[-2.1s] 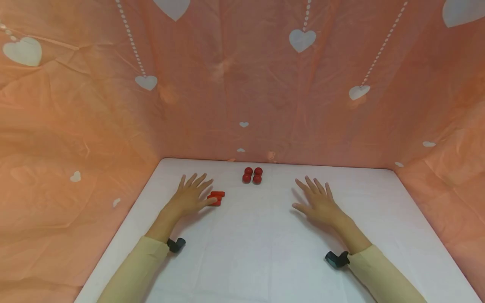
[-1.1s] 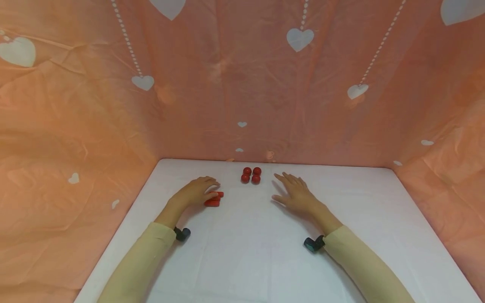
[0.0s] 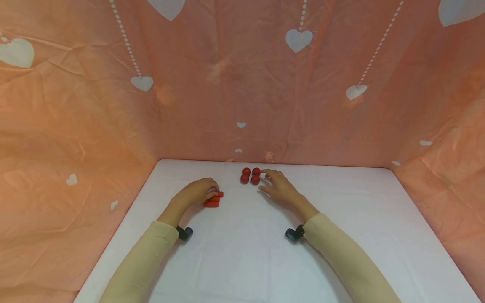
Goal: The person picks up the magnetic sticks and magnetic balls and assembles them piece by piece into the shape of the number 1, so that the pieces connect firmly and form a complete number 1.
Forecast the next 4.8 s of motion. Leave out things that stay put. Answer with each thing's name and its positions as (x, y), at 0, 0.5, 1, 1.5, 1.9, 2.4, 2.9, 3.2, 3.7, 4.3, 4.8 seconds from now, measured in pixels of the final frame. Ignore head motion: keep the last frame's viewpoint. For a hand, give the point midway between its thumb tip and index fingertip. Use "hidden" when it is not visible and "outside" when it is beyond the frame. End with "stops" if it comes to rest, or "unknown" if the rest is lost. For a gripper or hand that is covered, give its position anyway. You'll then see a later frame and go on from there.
red magnetic stick: (217, 194) (220, 193) (226, 189) (235, 186) (238, 185) (241, 185) (246, 188) (248, 191) (251, 194) stops
red magnetic ball: (255, 180) (255, 180) (255, 180) (257, 180) (260, 178) (265, 177) (264, 179) (264, 180) (262, 182) (261, 184) (259, 185)
left hand: (214, 195) (216, 193) (224, 191) (232, 188) (235, 186) (238, 187) (243, 190) (245, 193) (248, 196) stops

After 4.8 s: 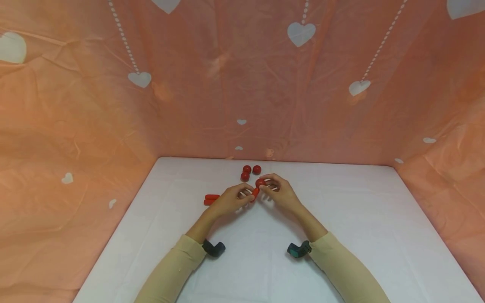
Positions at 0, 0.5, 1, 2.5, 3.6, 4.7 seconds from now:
red magnetic ball: (245, 177) (245, 177) (245, 177) (245, 177) (245, 178) (249, 191)
left hand: (252, 196) (253, 197) (250, 195) (244, 177) (243, 179) (246, 193)

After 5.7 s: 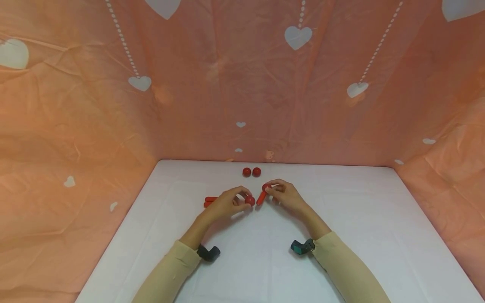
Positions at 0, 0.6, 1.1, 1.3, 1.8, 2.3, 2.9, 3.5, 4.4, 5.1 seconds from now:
right hand: (263, 188) (265, 187) (265, 186) (264, 186) (264, 186) (265, 187) (265, 188) (269, 190) (257, 204) (256, 205)

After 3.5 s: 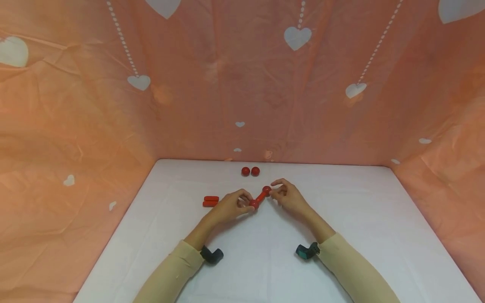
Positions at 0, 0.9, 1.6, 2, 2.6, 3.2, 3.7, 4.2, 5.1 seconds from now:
left hand: (251, 206) (250, 206) (250, 205) (250, 203) (240, 199) (224, 194) (214, 195) (211, 198) (211, 199)
right hand: (267, 190) (256, 203) (254, 205) (255, 204) (255, 203) (257, 201) stops

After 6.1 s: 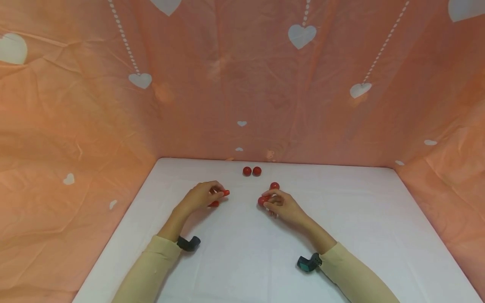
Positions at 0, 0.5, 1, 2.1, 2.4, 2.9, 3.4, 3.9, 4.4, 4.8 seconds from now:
red magnetic stick: (224, 194) (234, 197) (242, 202) (253, 206) (255, 207) (256, 209) stops
left hand: (221, 195) (232, 198) (241, 204) (251, 209) (253, 210) (254, 210) (255, 210) (255, 211) (255, 209) (249, 201)

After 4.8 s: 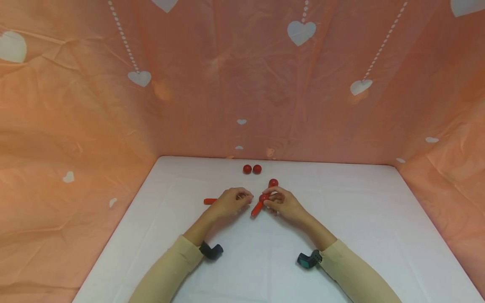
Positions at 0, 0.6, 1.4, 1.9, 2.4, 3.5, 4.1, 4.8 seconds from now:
red magnetic ball: (247, 169) (247, 169) (247, 169) (247, 169) (247, 169) (248, 172) (249, 178) (249, 191)
left hand: (249, 199) (242, 180) (244, 172) (245, 170) (245, 170) (245, 173) (247, 179) (248, 194)

